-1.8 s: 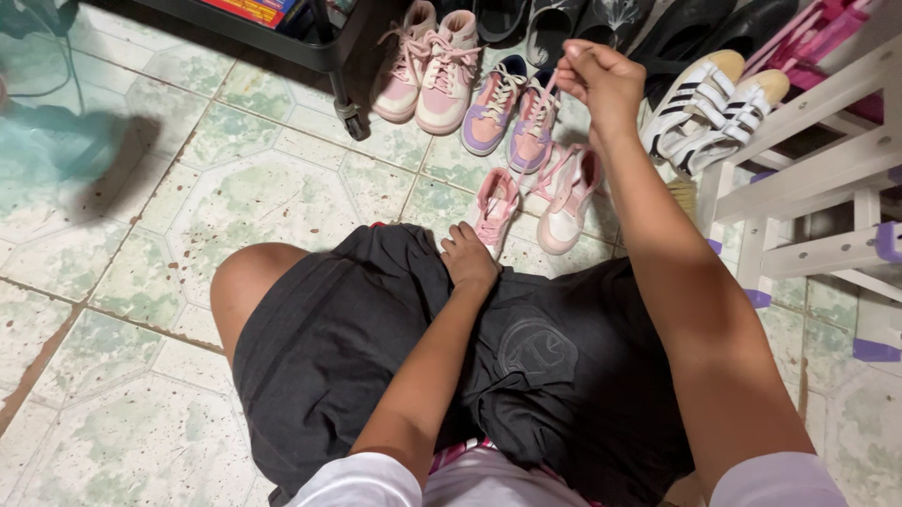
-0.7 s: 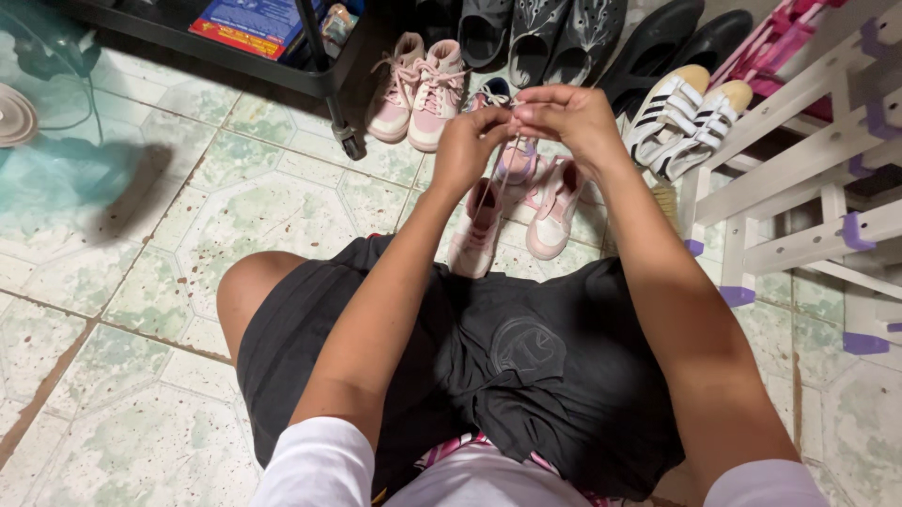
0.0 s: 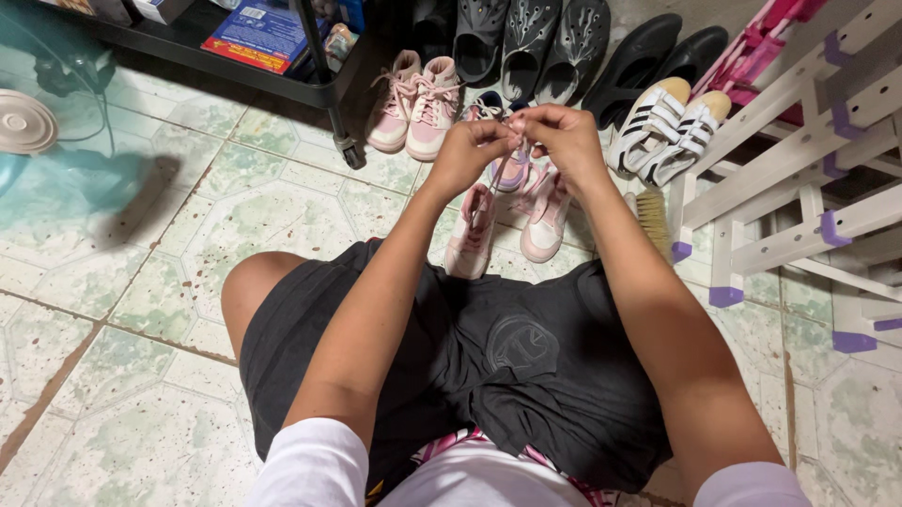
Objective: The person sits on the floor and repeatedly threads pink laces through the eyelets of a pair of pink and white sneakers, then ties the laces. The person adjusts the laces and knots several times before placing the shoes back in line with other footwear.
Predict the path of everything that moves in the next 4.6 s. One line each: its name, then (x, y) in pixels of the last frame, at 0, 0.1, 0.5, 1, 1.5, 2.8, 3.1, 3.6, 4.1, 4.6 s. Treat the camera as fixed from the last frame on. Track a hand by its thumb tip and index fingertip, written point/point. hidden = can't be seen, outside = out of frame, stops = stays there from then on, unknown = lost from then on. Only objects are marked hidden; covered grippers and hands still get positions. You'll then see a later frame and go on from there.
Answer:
pink shoelace: (499, 165) (498, 166) (496, 167) (478, 217) (477, 225) (480, 236) (480, 237) (481, 229) (481, 236) (480, 226)
left hand: (514, 143)/(513, 147) (510, 140)/(512, 141) (510, 138)/(512, 138) (392, 136)/(396, 130) (394, 171)/(398, 164) (466, 224)/(463, 225) (467, 227)/(463, 221) (454, 200)/(451, 188) (470, 212)/(470, 206) (474, 195)/(479, 200)
right hand: (525, 122)/(518, 118) (536, 112)/(527, 107) (517, 132)/(517, 127) (622, 173)/(620, 166) (618, 196)/(615, 189) (503, 228)/(500, 226) (495, 229)/(494, 227) (499, 208)/(500, 200) (486, 224)/(493, 215) (501, 202)/(497, 200)

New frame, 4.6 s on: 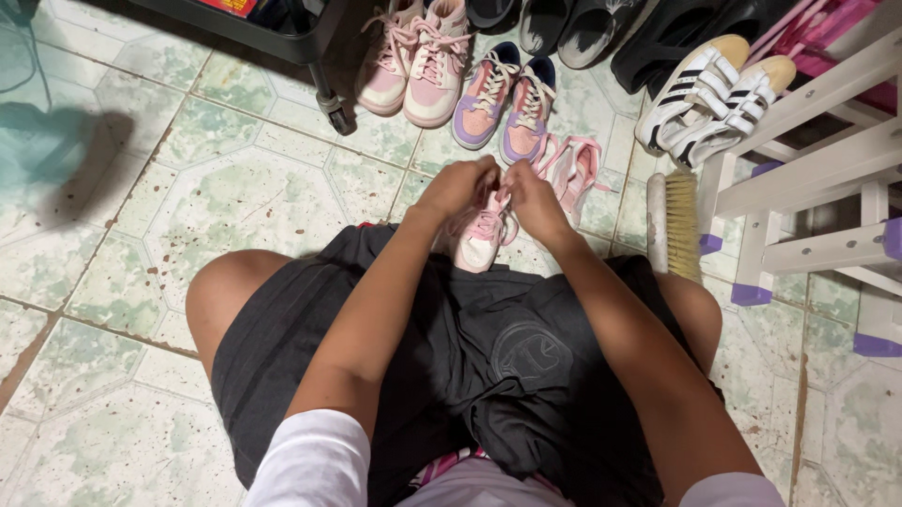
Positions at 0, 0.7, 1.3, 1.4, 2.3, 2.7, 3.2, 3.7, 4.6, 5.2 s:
pink and white sneaker: (483, 223) (488, 222) (487, 202) (487, 203) (489, 203) (487, 203) (487, 211) stops
pink shoelace: (490, 214) (497, 202) (496, 196) (495, 195) (506, 145) (504, 143) (514, 151) (509, 162) (502, 183) (493, 195)
left hand: (485, 177)/(490, 183) (506, 165)/(507, 160) (508, 246)/(463, 208) (507, 245)/(460, 207) (509, 250)/(464, 208) (509, 248)/(461, 208) (487, 222)/(455, 186) (511, 120)/(509, 110) (520, 145)/(519, 136) (427, 158)/(416, 138)
right hand: (515, 184)/(511, 181) (506, 173)/(501, 167) (507, 146)/(504, 142) (508, 140)/(505, 136) (523, 60)/(520, 56) (524, 57)/(519, 54) (536, 74)/(533, 68) (532, 101)/(527, 84) (518, 145)/(520, 127) (619, 167)/(618, 159)

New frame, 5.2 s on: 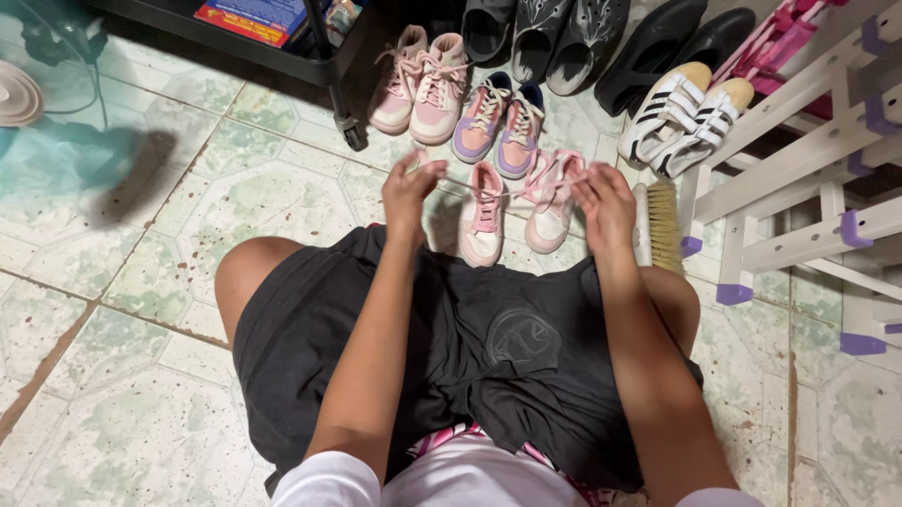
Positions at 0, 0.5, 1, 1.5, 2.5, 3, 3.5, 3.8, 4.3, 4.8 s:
pink shoelace: (486, 197) (486, 204) (487, 211) (485, 210) (485, 208) (487, 210) (489, 211) (490, 208) (491, 190) (488, 165)
left hand: (429, 166)/(420, 151) (393, 185)/(396, 182) (455, 205)/(455, 205) (464, 199)/(466, 201) (465, 197)/(467, 182) (474, 187)/(479, 193) (477, 205)/(480, 201) (477, 203)/(478, 202) (481, 155)/(481, 156) (494, 118)/(491, 115)
right hand: (595, 174)/(594, 168) (601, 200)/(602, 196) (518, 204)/(515, 201) (510, 203)/(512, 201) (502, 192)/(499, 186) (497, 198)/(491, 190) (499, 192)/(497, 193) (501, 181)/(496, 182) (513, 154)/(510, 158) (532, 109)/(528, 104)

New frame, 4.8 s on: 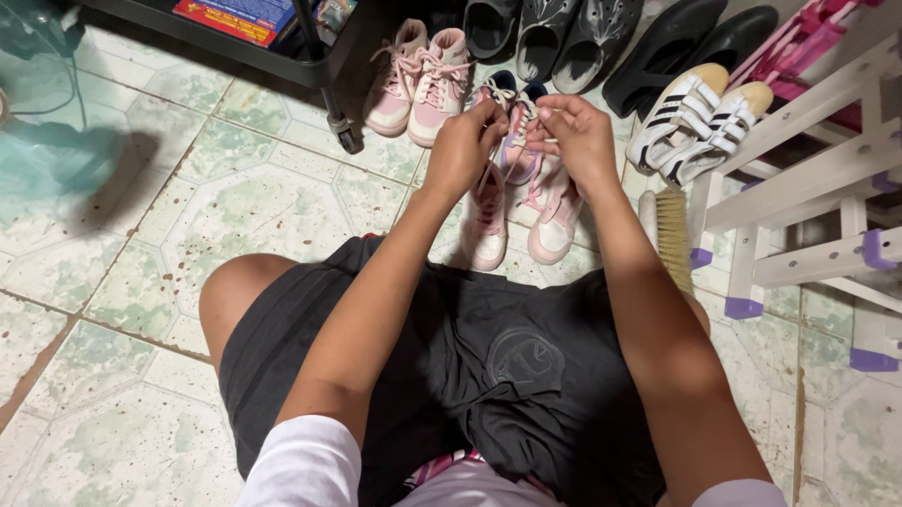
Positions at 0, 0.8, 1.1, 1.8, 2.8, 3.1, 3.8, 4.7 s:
pink shoelace: (495, 172) (491, 182) (489, 183) (490, 192) (483, 193) (481, 188) (494, 202) (481, 207)
left hand: (503, 123)/(499, 120) (509, 138)/(506, 132) (511, 141)/(507, 135) (503, 173)/(499, 172) (476, 167)/(477, 169) (443, 151)/(445, 156) (466, 201)/(461, 196) (458, 196)/(462, 196)
right hand: (544, 112)/(539, 105) (523, 137)/(522, 134) (514, 143)/(506, 136) (522, 149)/(513, 148) (493, 168)/(490, 158) (530, 166)/(527, 163) (573, 188)/(574, 186) (491, 210)/(494, 202)

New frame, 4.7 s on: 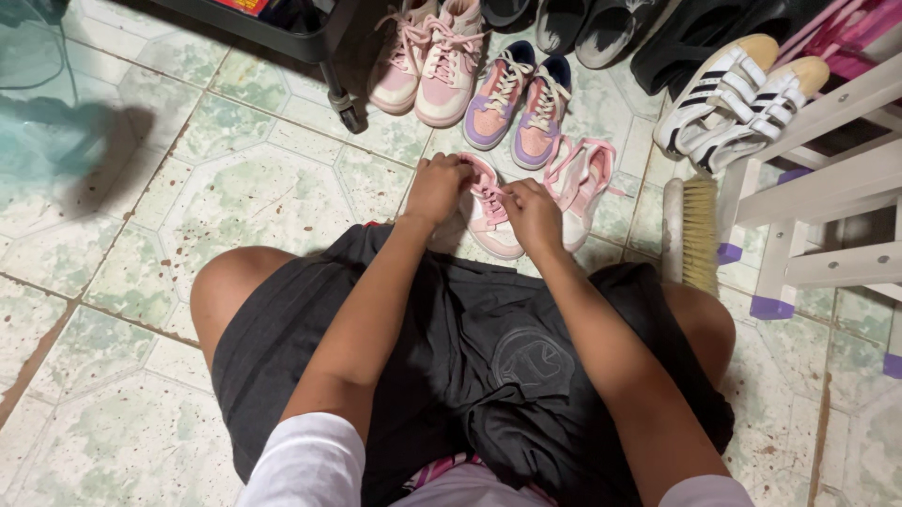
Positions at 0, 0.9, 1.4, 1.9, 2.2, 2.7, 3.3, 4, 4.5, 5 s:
pink and white sneaker: (489, 210) (489, 210) (489, 210) (489, 210) (489, 210) (489, 210) (489, 210) (489, 210) (472, 204) (467, 187)
pink shoelace: (490, 196) (490, 198) (487, 204) (503, 203) (491, 196) (483, 193) (480, 197) (481, 204) (480, 203) (472, 189)
left hand: (465, 184)/(470, 184) (484, 173)/(469, 179) (498, 168)/(484, 178) (494, 195)/(491, 187) (478, 183)/(479, 174) (474, 193)/(471, 183) (466, 190)/(473, 185) (447, 189)/(450, 185) (466, 223)/(455, 207) (488, 234)/(439, 191)
right hand: (501, 199)/(505, 191) (495, 183)/(487, 177) (488, 190)/(482, 185) (495, 181)/(509, 175) (491, 184)/(503, 179) (480, 197)/(479, 181) (477, 196)/(481, 197) (500, 208)/(508, 182) (490, 245)/(498, 207) (491, 227)/(487, 204)

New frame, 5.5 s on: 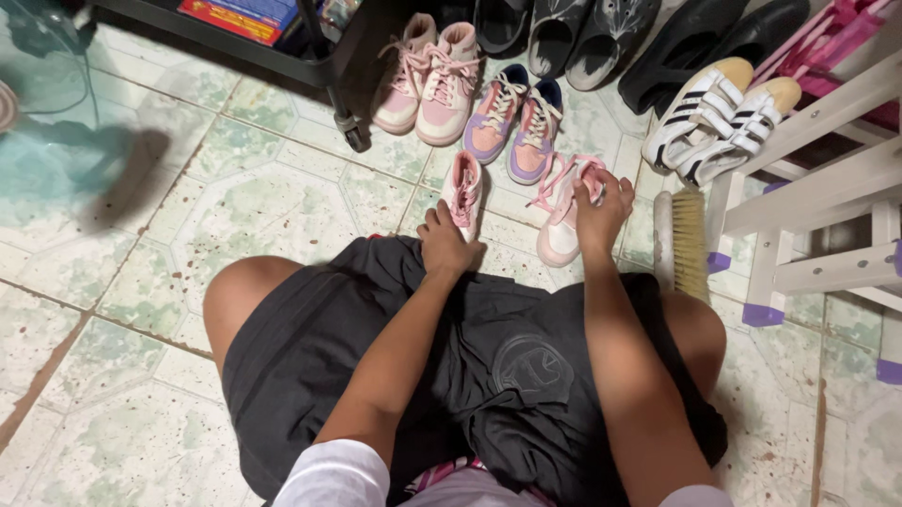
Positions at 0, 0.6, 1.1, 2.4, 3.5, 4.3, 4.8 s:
pink and white sneaker: (461, 199) (439, 181) (458, 199) stops
pink and white sneaker: (569, 215) (565, 221) (534, 239) (546, 255) stops
pink shoelace: (462, 203) (441, 185) (457, 190) stops
pink shoelace: (554, 186) (548, 187) (527, 201) (591, 121) (531, 203) (551, 153) (515, 168)
left hand: (482, 248)/(438, 201) (457, 225)/(417, 188) (497, 231)/(475, 192) (482, 116)/(494, 122) (545, 172)/(543, 176) (379, 153)/(387, 156) (258, 149)/(271, 163)
right hand: (577, 186)/(599, 173) (574, 199)/(586, 174) (542, 217)/(547, 205) (718, 126)/(713, 125) (566, 174)/(569, 181) (738, 150)/(730, 166) (759, 165)/(751, 178)

